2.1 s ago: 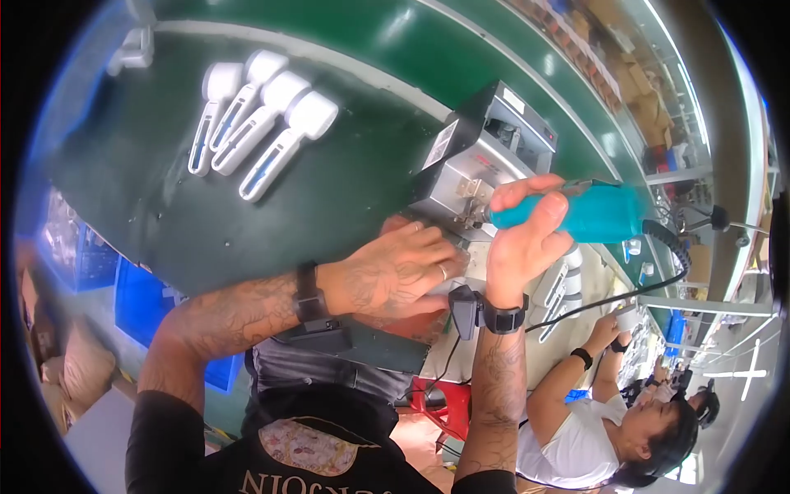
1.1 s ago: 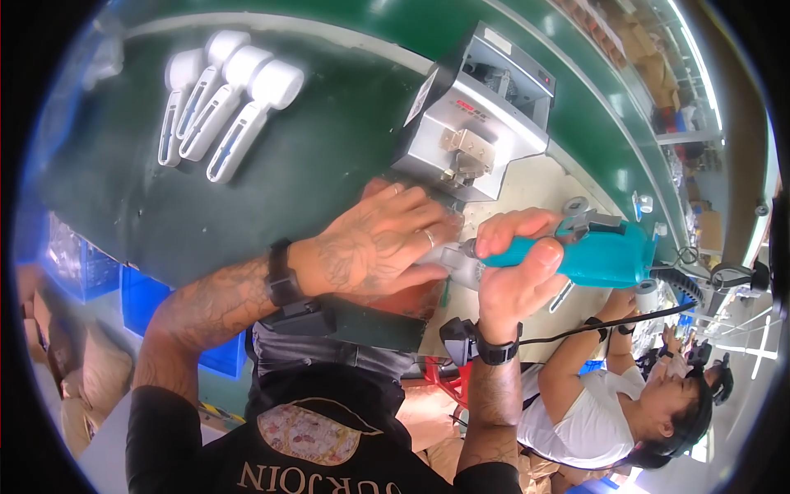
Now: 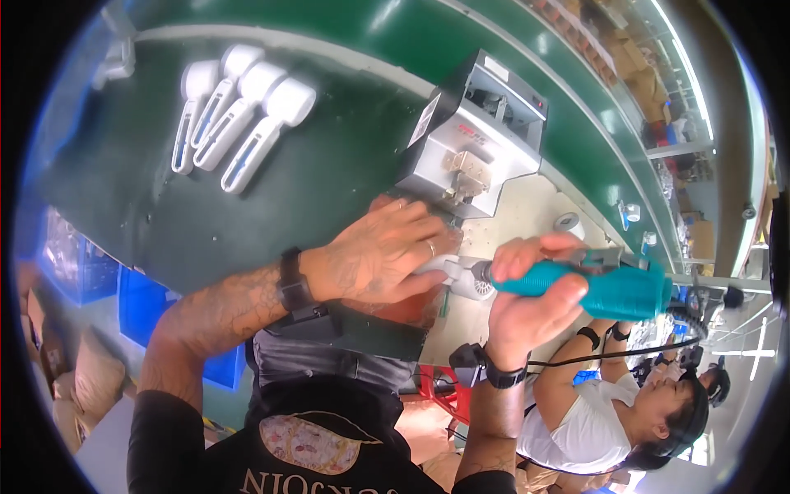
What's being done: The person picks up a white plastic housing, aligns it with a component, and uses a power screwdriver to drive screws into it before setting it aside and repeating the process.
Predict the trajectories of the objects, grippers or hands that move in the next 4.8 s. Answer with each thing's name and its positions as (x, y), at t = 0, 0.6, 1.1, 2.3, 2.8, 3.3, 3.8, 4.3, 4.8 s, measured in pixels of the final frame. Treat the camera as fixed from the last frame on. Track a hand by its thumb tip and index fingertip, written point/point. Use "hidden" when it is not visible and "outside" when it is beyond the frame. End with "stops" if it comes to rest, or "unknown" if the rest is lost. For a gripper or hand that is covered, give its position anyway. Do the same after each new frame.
teal power screwdriver: (580, 288) (559, 292) (566, 393) (535, 392) (596, 332) (557, 178) (572, 263) (558, 256) (574, 190)
white plastic housing: (447, 272) (441, 267) (419, 298) (266, 159) stops
white plastic housing: hidden hidden (604, 275) (554, 256) (451, 287) (443, 267) stops
left hand: (433, 275)/(454, 244) (432, 278)/(452, 245) (392, 311)/(413, 301) (537, 258)/(536, 241) (440, 293)/(450, 265) (428, 284)/(453, 247) (437, 283)/(453, 244) (440, 280)/(449, 244) (432, 282)/(451, 250)
right hand: (586, 290)/(545, 231) (545, 296)/(509, 258) (553, 405)/(523, 351) (524, 406)/(501, 363) (602, 346)/(566, 273) (542, 161)/(511, 146) (569, 262)/(535, 218) (544, 251)/(515, 233) (562, 174)/(532, 150)

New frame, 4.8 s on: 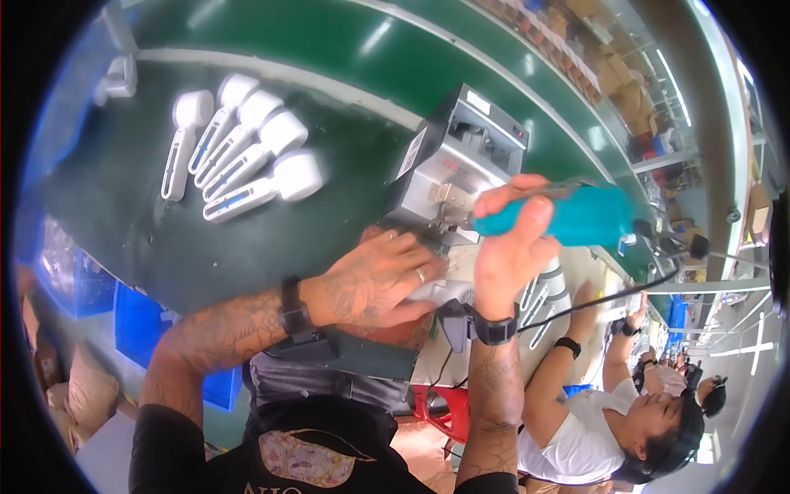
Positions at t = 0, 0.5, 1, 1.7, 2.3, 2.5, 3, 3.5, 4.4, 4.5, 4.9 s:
teal power screwdriver: (555, 216) (570, 286) (535, 315) (546, 392) (522, 394) (525, 397) (525, 397) (514, 402) (577, 339) (581, 334) (545, 199)
white plastic housing: (434, 291) (436, 291) (429, 293) (421, 344) (291, 216) (298, 229) (278, 171) (267, 181) stops
white plastic housing: hidden hidden hidden (542, 290) (542, 290) (542, 290) (542, 290) (537, 274) (446, 300) (445, 300) (432, 292)
left hand: (424, 304)/(442, 274) (426, 298)/(441, 267) (420, 300)/(436, 276) (393, 346)/(410, 331) (279, 232)/(271, 210) (288, 250)/(282, 213) (308, 176)/(297, 125) (539, 282)/(525, 261) (435, 310)/(438, 286) (432, 309)/(434, 284) (427, 309)/(439, 272)
right hand: (544, 203)/(517, 179) (578, 279)/(539, 239) (530, 312)/(499, 279) (559, 405)/(526, 361) (520, 416)/(490, 363) (524, 423)/(492, 370) (499, 404)/(485, 373) (494, 424)/(477, 372) (583, 346)/(552, 294) (592, 341)/(558, 285) (538, 187)/(507, 171)

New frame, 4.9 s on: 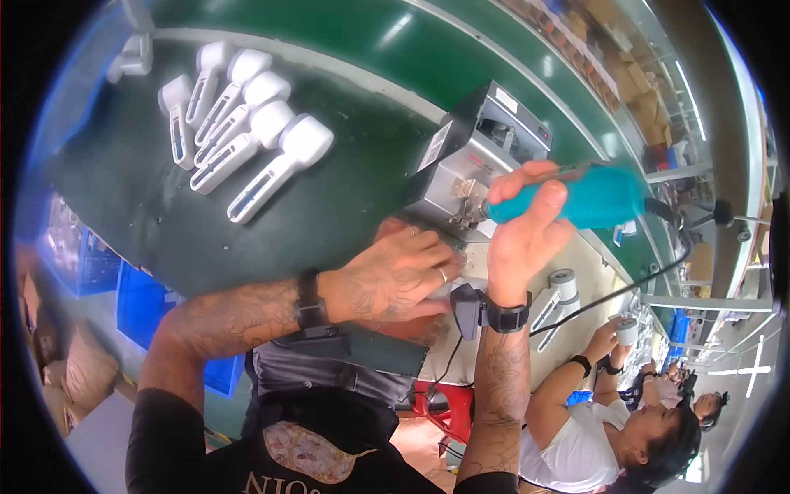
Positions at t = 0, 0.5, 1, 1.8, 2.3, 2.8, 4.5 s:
teal power screwdriver: (568, 200) (572, 286) (558, 285) (565, 214) (563, 317) (557, 311) (541, 377)
white plastic housing: (447, 288) (450, 289) (447, 290) (451, 288) (448, 284) (449, 287) (300, 184)
left hand: (440, 304)/(455, 268) (442, 302)/(456, 267) (442, 302)/(454, 264) (439, 295)/(458, 266) (440, 293)/(455, 265) (439, 294)/(454, 267) (464, 315)/(475, 297)
right hand: (562, 187)/(530, 169) (572, 282)/(537, 238) (547, 281)/(521, 256) (552, 194)/(521, 181) (564, 322)/(530, 273) (546, 311)/(516, 286) (527, 388)/(510, 345)

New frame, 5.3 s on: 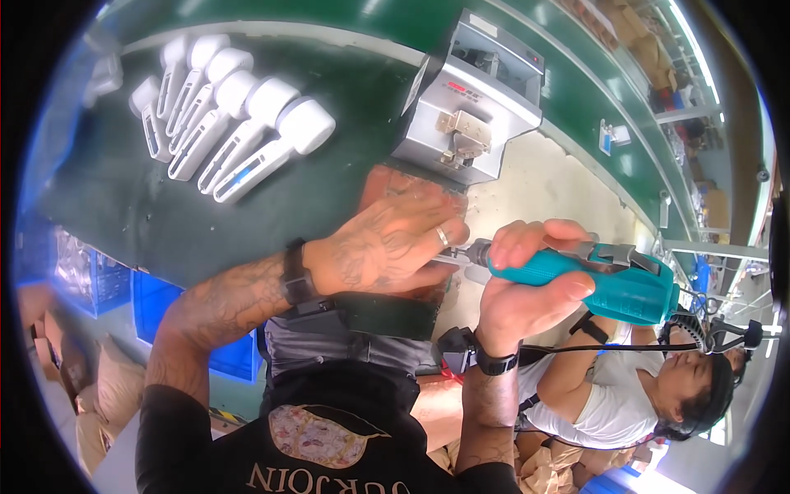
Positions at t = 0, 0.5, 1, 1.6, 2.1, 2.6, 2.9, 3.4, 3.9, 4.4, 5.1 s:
teal power screwdriver: (585, 283) (586, 285) (612, 200) (575, 156) (577, 227) (570, 216) (586, 148) (593, 203) (571, 265) (567, 261) (567, 382)
white plastic housing: (457, 258) (455, 261) (453, 241) (451, 240) (449, 243) (447, 241) (452, 238) (453, 243) (448, 240) (437, 244) (316, 145)
left hand: (445, 267)/(454, 240) (451, 271)/(441, 249) (449, 247)/(453, 222) (441, 253)/(452, 216) (443, 257)/(447, 221) (444, 256)/(443, 219) (437, 243)/(444, 220) (434, 245)/(446, 218) (432, 246)/(443, 220) (428, 255)/(455, 226) (371, 192)/(376, 140)
right hand: (596, 298)/(550, 215) (591, 303)/(548, 219) (636, 198)/(567, 133) (567, 139)/(523, 120) (574, 223)/(533, 182) (563, 213)/(526, 189) (580, 123)/(540, 105) (593, 188)/(544, 156) (563, 263)/(526, 218) (547, 266)/(514, 233) (549, 406)/(526, 347)

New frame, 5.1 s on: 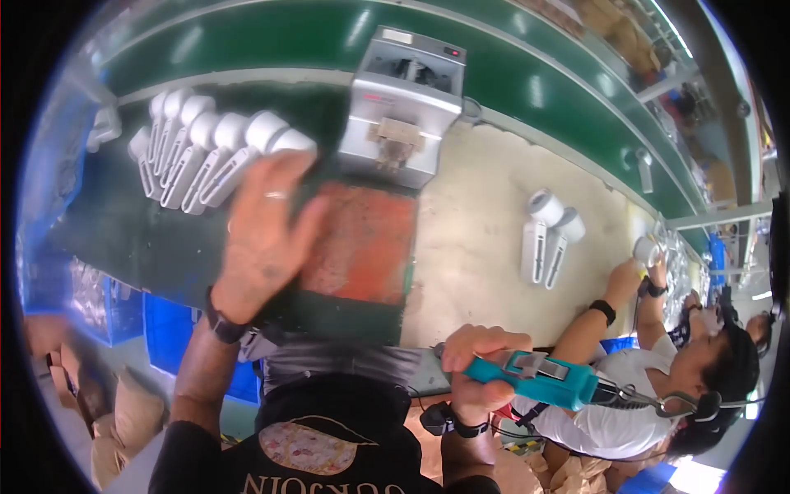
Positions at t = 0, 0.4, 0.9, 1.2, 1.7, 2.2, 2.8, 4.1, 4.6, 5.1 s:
teal power screwdriver: (533, 375) (522, 387) (528, 310) (541, 301) (508, 247) (514, 257) (514, 150) (496, 183) (490, 184) (491, 116)
white plastic housing: (538, 232) (544, 230) (441, 252) (402, 248) (391, 251) (393, 260) (389, 243) (391, 234) stops
left hand: (315, 202)/(310, 156) (552, 245)/(525, 224) (423, 275)/(434, 244) (398, 262)/(413, 234) (400, 271)/(396, 247) (400, 274)/(392, 249) (395, 257)/(406, 228) (396, 253)/(401, 221) (392, 252)/(397, 219) (392, 249)/(399, 211)
right hand: (509, 402)/(486, 340) (491, 411)/(476, 345) (501, 315)/(495, 280) (545, 316)/(501, 246) (507, 259)/(469, 194) (502, 271)/(466, 201) (519, 136)/(469, 108) (475, 181)/(456, 159) (461, 179)/(447, 174) (463, 90)/(447, 91)

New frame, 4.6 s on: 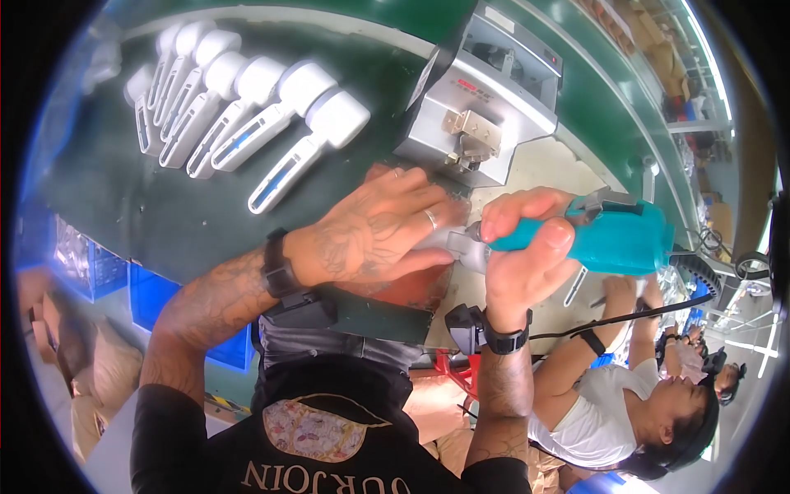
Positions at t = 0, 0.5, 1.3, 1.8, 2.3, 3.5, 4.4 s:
teal power screwdriver: (583, 237) (607, 173) (588, 283) (575, 278) (568, 399) (558, 392) (561, 319)
white plastic housing: (447, 243) (454, 243) (447, 240) (445, 240) (390, 247) (312, 155) (312, 155)
white plastic housing: hidden hidden hidden hidden (588, 258) (581, 231) (480, 264)
left hand: (437, 256)/(449, 223) (439, 255)/(457, 217) (430, 249)/(453, 223) (428, 248)/(457, 219) (364, 267)/(378, 237) (588, 256)/(564, 234) (459, 267)/(470, 244)
right hand: (566, 232)/(530, 201) (600, 143)/(556, 113) (591, 293)/(544, 221) (556, 281)/(524, 241) (585, 429)/(554, 365) (535, 415)/(527, 350) (549, 321)/(531, 283)

